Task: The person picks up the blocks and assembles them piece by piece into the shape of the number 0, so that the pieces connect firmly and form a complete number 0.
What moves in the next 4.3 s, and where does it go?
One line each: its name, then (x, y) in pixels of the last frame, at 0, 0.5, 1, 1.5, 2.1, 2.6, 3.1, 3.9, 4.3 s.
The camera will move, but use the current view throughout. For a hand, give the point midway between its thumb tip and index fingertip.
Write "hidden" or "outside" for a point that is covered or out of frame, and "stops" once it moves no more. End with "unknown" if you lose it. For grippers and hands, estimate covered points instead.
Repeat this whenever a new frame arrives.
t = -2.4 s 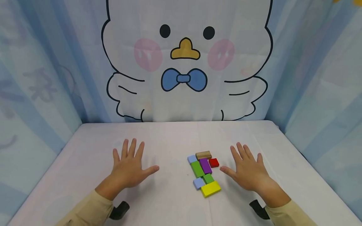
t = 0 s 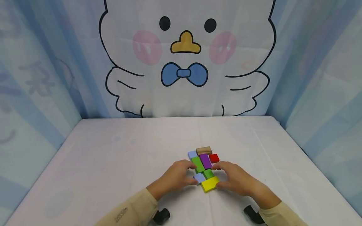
yellow rectangular block: (210, 184) (210, 184) (211, 185) (210, 188) (205, 188) (204, 188) (205, 190) (212, 193) (215, 195)
light blue square block: (199, 178) (199, 178) (199, 178) (195, 179) (189, 179) (189, 179) (191, 182) (198, 184) (201, 186)
left hand: (199, 175) (200, 178) (201, 179) (197, 180) (192, 179) (192, 181) (194, 183) (200, 186) (203, 188)
right hand: (213, 176) (214, 179) (215, 182) (214, 186) (208, 187) (207, 187) (208, 189) (215, 193) (218, 194)

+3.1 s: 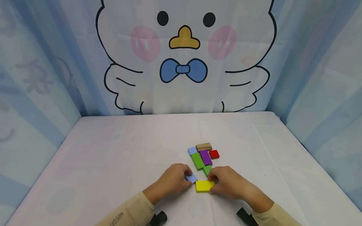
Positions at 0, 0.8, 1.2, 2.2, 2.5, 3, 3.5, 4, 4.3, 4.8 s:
yellow rectangular block: (205, 186) (212, 189) (215, 191) (217, 193) stops
light blue square block: (191, 178) (198, 181) (201, 183) (203, 184) (204, 184) stops
left hand: (194, 180) (200, 182) (203, 184) (206, 187) (208, 187) stops
right hand: (208, 185) (215, 189) (218, 191) (221, 192) (222, 193) (223, 193) (223, 193) (216, 175) (212, 171) (212, 170)

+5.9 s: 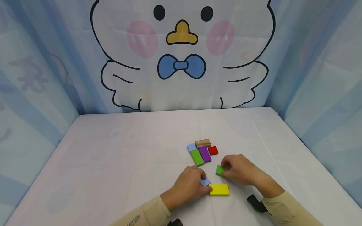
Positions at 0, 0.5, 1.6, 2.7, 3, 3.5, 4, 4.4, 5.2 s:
green square block: (221, 171) (226, 174) (228, 178) stops
right hand: (222, 171) (226, 174) (228, 178) stops

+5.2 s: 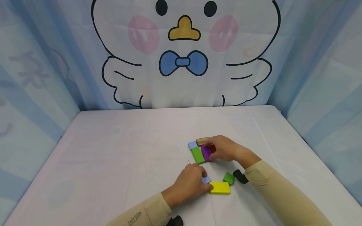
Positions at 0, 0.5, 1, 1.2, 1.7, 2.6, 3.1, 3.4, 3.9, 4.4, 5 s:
purple rectangular block: (206, 153) (206, 153) (207, 154) (207, 153) (211, 151) (229, 156) (228, 159) (228, 160) (228, 161) stops
right hand: (207, 151) (207, 152) (207, 153) (207, 152) (212, 150) (228, 156) (229, 158) (229, 160) stops

